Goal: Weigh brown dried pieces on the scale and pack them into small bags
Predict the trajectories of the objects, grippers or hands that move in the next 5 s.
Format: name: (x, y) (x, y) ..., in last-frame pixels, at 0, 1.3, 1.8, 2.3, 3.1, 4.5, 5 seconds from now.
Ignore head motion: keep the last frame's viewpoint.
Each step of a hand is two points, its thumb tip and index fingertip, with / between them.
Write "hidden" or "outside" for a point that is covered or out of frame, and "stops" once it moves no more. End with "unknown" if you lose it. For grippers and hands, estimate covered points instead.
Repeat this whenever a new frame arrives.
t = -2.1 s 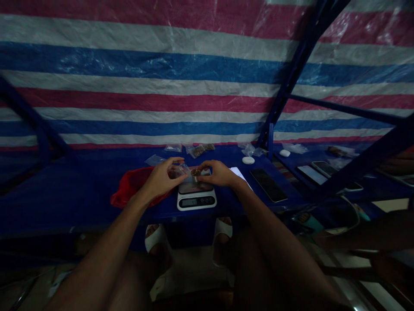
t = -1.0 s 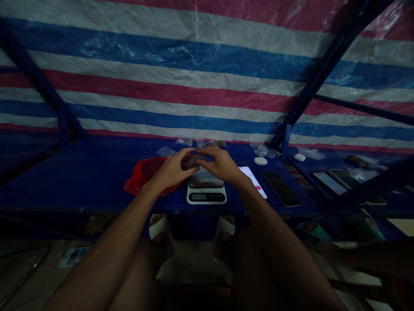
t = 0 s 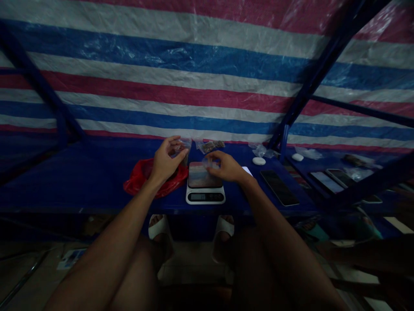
small clear zip bag: (183, 151) (191, 157) (193, 157) (190, 157) (195, 162) (205, 151) (205, 151)
small clear measuring cup: (208, 165) (208, 174) stops
left hand: (188, 151)/(180, 138) (190, 151)/(190, 150) (188, 147)/(190, 147) (187, 145)/(189, 149) (195, 152)/(195, 152) (166, 178)/(169, 176) (168, 174)/(172, 173)
right hand: (208, 168)/(204, 158) (200, 147)/(200, 151) (200, 147)/(200, 151) (198, 149)/(199, 153) (195, 151)/(198, 155) (218, 164)/(218, 168) (218, 200)/(230, 201)

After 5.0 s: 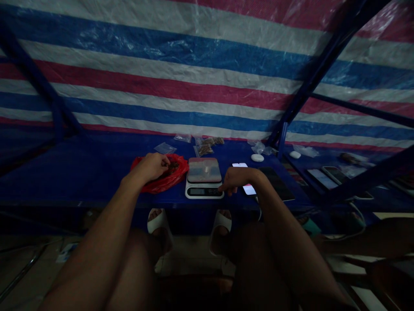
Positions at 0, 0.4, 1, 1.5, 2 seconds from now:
left hand: (167, 169)/(171, 168) (171, 163)/(173, 161) (208, 159)/(214, 155) (210, 163)/(215, 153) (150, 158)/(132, 155)
right hand: (217, 195)/(228, 195) (217, 189)/(230, 193) (219, 156)/(225, 165) (220, 154)/(223, 162) (201, 153)/(197, 154)

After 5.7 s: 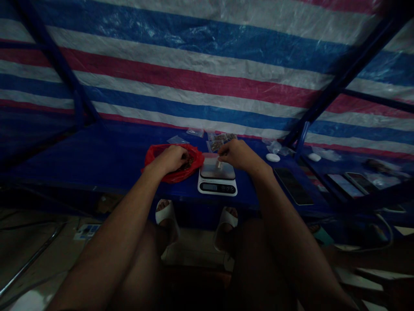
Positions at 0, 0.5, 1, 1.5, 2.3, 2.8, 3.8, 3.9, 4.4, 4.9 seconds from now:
portion of brown dried pieces: (186, 157) (183, 155) (212, 148) (230, 156) (232, 157) (230, 158) (228, 161) stops
left hand: (186, 160)/(189, 162) (184, 156)/(187, 157) (211, 151)/(214, 149) (226, 157)/(229, 156) (226, 157)/(230, 154) (229, 157)/(231, 157) (180, 167)/(185, 166) (180, 166)/(186, 165) (189, 161)/(195, 162) (188, 163)/(195, 164)

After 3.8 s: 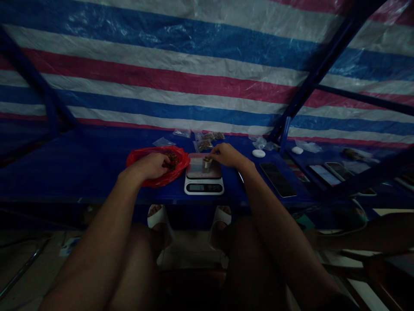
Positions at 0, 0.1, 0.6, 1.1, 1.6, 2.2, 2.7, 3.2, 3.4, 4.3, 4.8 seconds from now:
left hand: (166, 170)/(172, 169) (166, 170)/(173, 168) (175, 164)/(181, 163) (174, 165)/(181, 166) (172, 162)/(177, 162) (169, 166)/(176, 168) (172, 161)/(177, 161) (203, 159)/(208, 158) (205, 160)/(210, 161) (203, 156)/(215, 155) (205, 159)/(216, 155)
right hand: (209, 156)/(209, 159) (208, 156)/(208, 159) (205, 158)/(203, 160) (201, 159)/(200, 161) (207, 155)/(205, 155) (207, 152)/(204, 155) (209, 150)/(206, 152) (209, 149)/(206, 154) (209, 150)/(207, 155) (211, 160)/(207, 161) (213, 157)/(210, 159)

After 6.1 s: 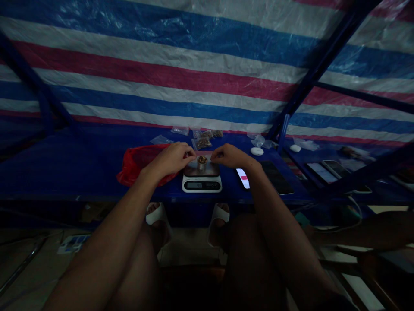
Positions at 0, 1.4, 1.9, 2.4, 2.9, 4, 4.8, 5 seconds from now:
small clear zip bag: (162, 140) (162, 140) (162, 140) (169, 140) hidden (189, 160) (190, 155) (190, 153)
small clear measuring cup: (202, 163) (202, 163) (202, 163) (202, 163) (202, 163) (204, 159) (199, 152) (200, 147)
red plastic bag of brown dried pieces: (146, 164) (146, 164) (149, 167) (135, 165) stops
portion of brown dried pieces: (202, 159) (202, 159) (202, 159) (202, 159) (202, 159) (203, 158) (195, 153) (192, 152)
left hand: (195, 158)/(196, 159) (162, 149)/(158, 134) (146, 152)/(140, 146) (167, 146)/(177, 138) unknown
right hand: (213, 160)/(209, 163) (213, 154)/(208, 155) (213, 152)/(208, 153) (212, 151)/(206, 152) (215, 155)/(209, 154) (201, 165)/(199, 158) (199, 157)/(193, 148) (195, 149)/(190, 139)

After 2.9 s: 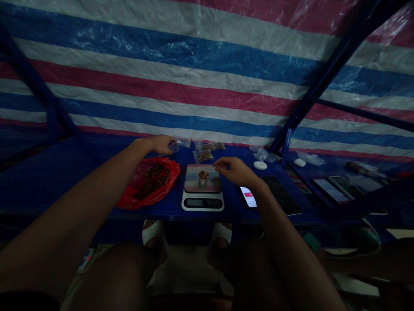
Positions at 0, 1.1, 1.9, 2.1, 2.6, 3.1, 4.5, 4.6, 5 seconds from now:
small clear zip bag: hidden (190, 175) (192, 170) (191, 169) (191, 164) (193, 162) (182, 151) (183, 149) (187, 153)
small clear measuring cup: (203, 179) (206, 174) (201, 167) (202, 163) (205, 156) (204, 175) (202, 180) stops
portion of brown dried pieces: (203, 175) (205, 173) (197, 168) (193, 169) (190, 165) (192, 165) (185, 156) (185, 154) hidden
right hand: (217, 169)/(211, 168) (203, 181)/(201, 173) (201, 173)/(195, 164) (197, 166)/(192, 155) (203, 163)/(207, 147) (204, 174)/(200, 163) (189, 145)/(189, 146) (190, 146)/(189, 146) (184, 150)/(187, 136)

